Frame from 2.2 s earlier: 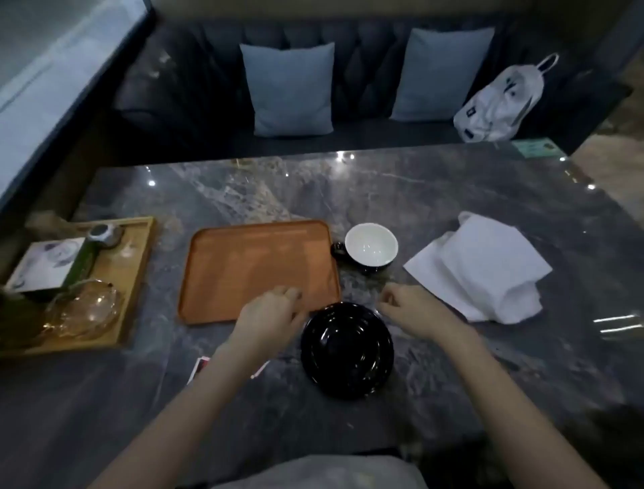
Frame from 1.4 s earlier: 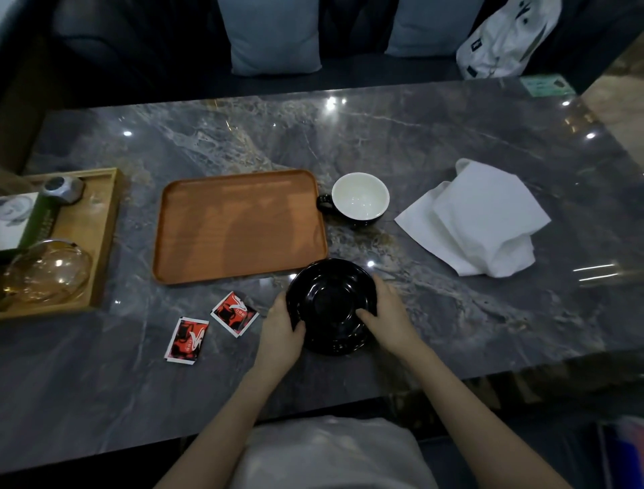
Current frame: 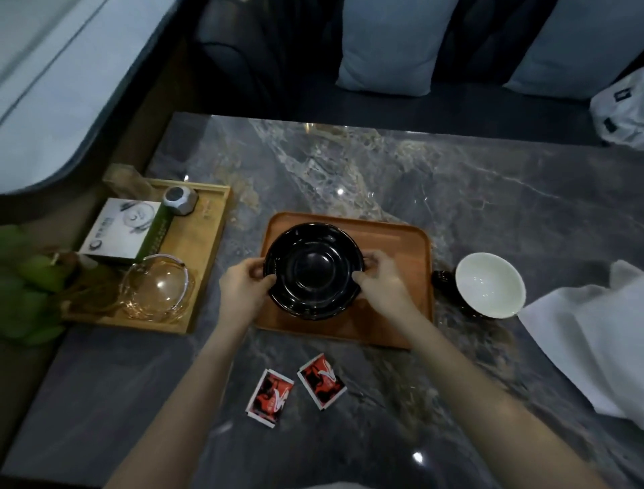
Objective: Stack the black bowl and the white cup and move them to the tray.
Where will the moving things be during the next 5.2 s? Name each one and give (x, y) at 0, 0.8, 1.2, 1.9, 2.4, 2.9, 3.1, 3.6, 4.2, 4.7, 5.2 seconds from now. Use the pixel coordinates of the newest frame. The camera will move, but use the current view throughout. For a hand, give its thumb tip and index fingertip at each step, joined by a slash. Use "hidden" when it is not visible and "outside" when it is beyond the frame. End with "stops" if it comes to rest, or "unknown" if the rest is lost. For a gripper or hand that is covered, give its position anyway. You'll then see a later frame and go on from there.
cup with white inside and black handle: (488, 286) (488, 286) (488, 286) (488, 286) (488, 287) (474, 253) (434, 238) (327, 246) (304, 258) (302, 258) (291, 257)
left hand: (274, 275)/(266, 259) (269, 270)/(267, 264) (274, 262)/(262, 258) (447, 277)/(444, 254) (440, 281)/(440, 279) (423, 259)/(427, 245) (383, 249)/(386, 234) (285, 268)/(284, 250) (268, 283)/(267, 268) (266, 281)/(266, 272) (373, 251)/(356, 252)
right hand: (355, 272)/(354, 254) (342, 267)/(341, 251) (347, 263)/(348, 257) (532, 272)/(530, 256) (522, 293)/(511, 281) (515, 252)/(499, 243) (474, 229)/(466, 210) (358, 232)/(352, 225) (330, 241)/(325, 236) (334, 241)/(328, 245) (440, 274)/(434, 277)

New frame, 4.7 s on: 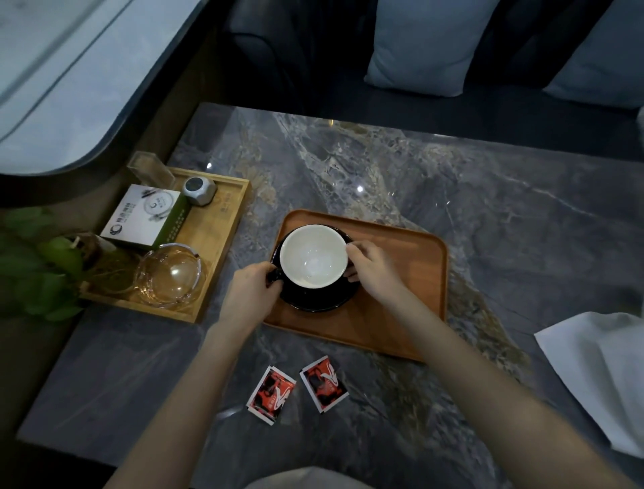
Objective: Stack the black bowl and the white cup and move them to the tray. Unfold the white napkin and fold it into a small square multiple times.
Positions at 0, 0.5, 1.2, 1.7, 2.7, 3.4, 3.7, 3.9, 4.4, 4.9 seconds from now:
white cloth napkin: (602, 371) (602, 371) (602, 371) (612, 365) (596, 371) (626, 372) (608, 365) (589, 356) (592, 388) (522, 354)
left hand: (276, 279)/(277, 270) (387, 260)/(369, 258) (642, 403)/(619, 351) (600, 424)/(573, 397) (539, 405)/(531, 414) outside outside (629, 307)/(638, 348) outside/(636, 386) (499, 256)/(490, 257)
right hand: (347, 244)/(341, 248) (455, 288)/(449, 291) outside outside outside outside outside outside outside outside

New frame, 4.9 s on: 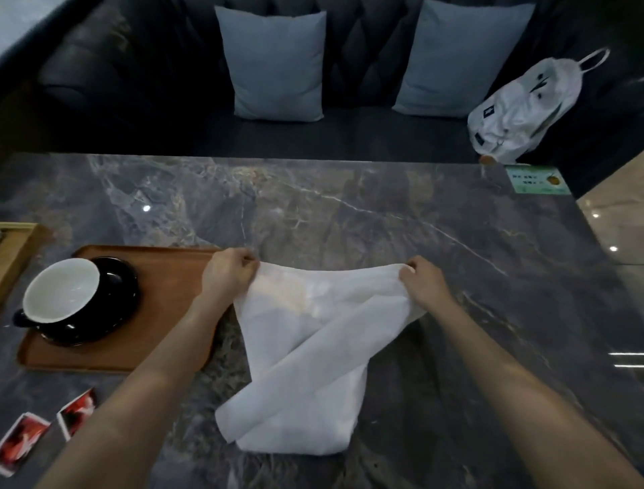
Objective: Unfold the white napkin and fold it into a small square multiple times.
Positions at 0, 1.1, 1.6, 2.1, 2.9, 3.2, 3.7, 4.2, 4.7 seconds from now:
white cloth napkin: (314, 348) (314, 329) (321, 329) (314, 333) (322, 335) (319, 335) (313, 352) (302, 367) (316, 369)
left hand: (254, 261)/(254, 263) (326, 306)/(297, 279) (311, 313)/(300, 279) (245, 364)/(247, 366) (258, 360)/(263, 357) (233, 348)/(241, 348) (211, 359)/(211, 361) (306, 414)/(298, 393) (320, 437)/(308, 386)
right hand: (405, 267)/(403, 271) (329, 301)/(359, 275) (341, 313)/(359, 280) (312, 395)/(322, 390) (324, 389)/(328, 379) (363, 373)/(360, 369) (393, 392)/(391, 388) (354, 450)/(343, 437) (434, 418)/(440, 388)

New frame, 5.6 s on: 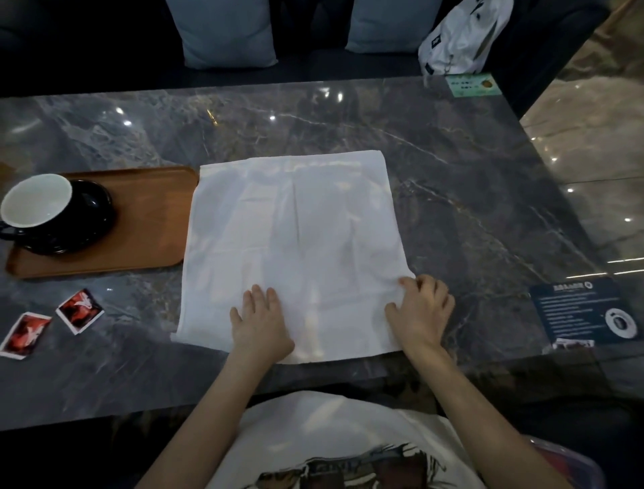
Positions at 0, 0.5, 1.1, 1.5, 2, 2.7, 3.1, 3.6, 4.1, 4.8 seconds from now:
white cloth napkin: (296, 254) (298, 256) (300, 251) (306, 241) (309, 240) (308, 247) (309, 265) (317, 279) (306, 293) (307, 295)
left hand: (282, 330)/(268, 284) (295, 323)/(270, 287) (270, 238)/(249, 215) (283, 218)/(269, 196) (282, 221)/(268, 207) (288, 203)/(283, 161) (274, 211)/(273, 215) (272, 287)/(285, 269) (279, 329)/(285, 326) (277, 345)/(288, 335)
right hand: (395, 301)/(405, 277) (332, 307)/(348, 270) (308, 245)/(316, 216) (322, 220)/(329, 208) (308, 154)/(306, 139) (305, 173)/(300, 168) (344, 202)/(338, 204) (392, 260)/(380, 258) (419, 325)/(395, 304) (424, 310)/(404, 293)

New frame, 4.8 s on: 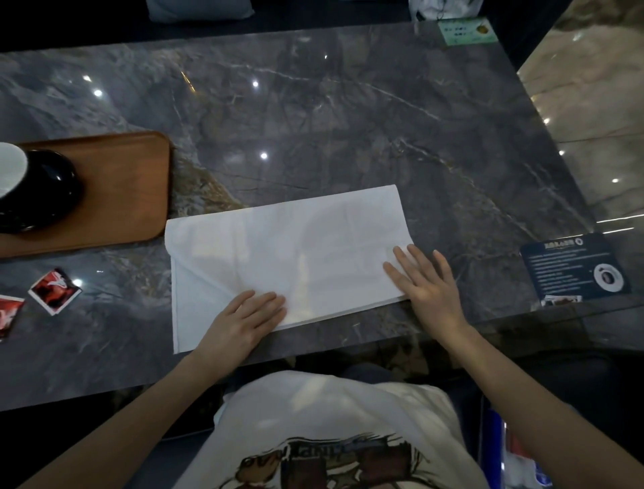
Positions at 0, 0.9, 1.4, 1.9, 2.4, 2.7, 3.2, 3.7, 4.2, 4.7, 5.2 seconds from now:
white cloth napkin: (294, 264) (293, 264) (294, 260) (296, 259) (296, 262) (292, 263) (294, 257) (289, 247) (263, 245) (227, 251) (223, 256)
left hand: (265, 315)/(277, 305) (270, 312)/(279, 307) (201, 295)/(212, 282) (200, 333)/(206, 325) (318, 248)/(304, 215) (326, 248)/(308, 217) (322, 244)/(307, 214) (362, 224)/(338, 195) (281, 240)/(278, 232) (197, 271)/(185, 260) (176, 288)/(167, 276)
right hand: (414, 274)/(394, 257) (310, 272)/(312, 237) (308, 276)/(313, 246) (308, 275)/(313, 245) (364, 226)/(366, 206) (374, 213)/(390, 176) (388, 194)/(391, 191) (373, 174)/(375, 177) (278, 165)/(268, 162) (191, 194)/(189, 189) (171, 202)/(178, 205)

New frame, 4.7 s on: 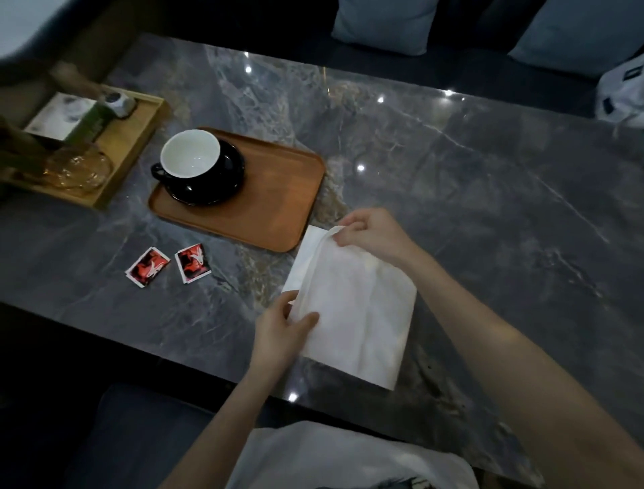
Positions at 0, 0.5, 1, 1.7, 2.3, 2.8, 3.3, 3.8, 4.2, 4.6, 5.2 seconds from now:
white cloth napkin: (352, 308) (338, 301) (336, 300) (335, 301) (334, 296) (342, 296) (340, 296) (342, 299) (342, 299) (341, 298) (339, 303)
left hand: (316, 311)/(308, 294) (287, 310)/(281, 292) (289, 318)/(278, 306) (273, 311)/(271, 315) (294, 300)/(299, 284) (324, 292)/(320, 268) (325, 293)/(320, 267) (321, 290)/(321, 274) (344, 255)/(349, 235) (330, 248)/(341, 240) (333, 246)/(340, 228)
right hand: (338, 237)/(337, 231) (309, 227)/(313, 231) (311, 225)/(317, 228) (311, 225)/(318, 224) (336, 247)/(339, 233) (370, 269)/(395, 247) (342, 313)/(365, 296) (387, 322)/(403, 306) (376, 261)/(393, 233) (382, 276)/(395, 269) (390, 260)/(386, 255)

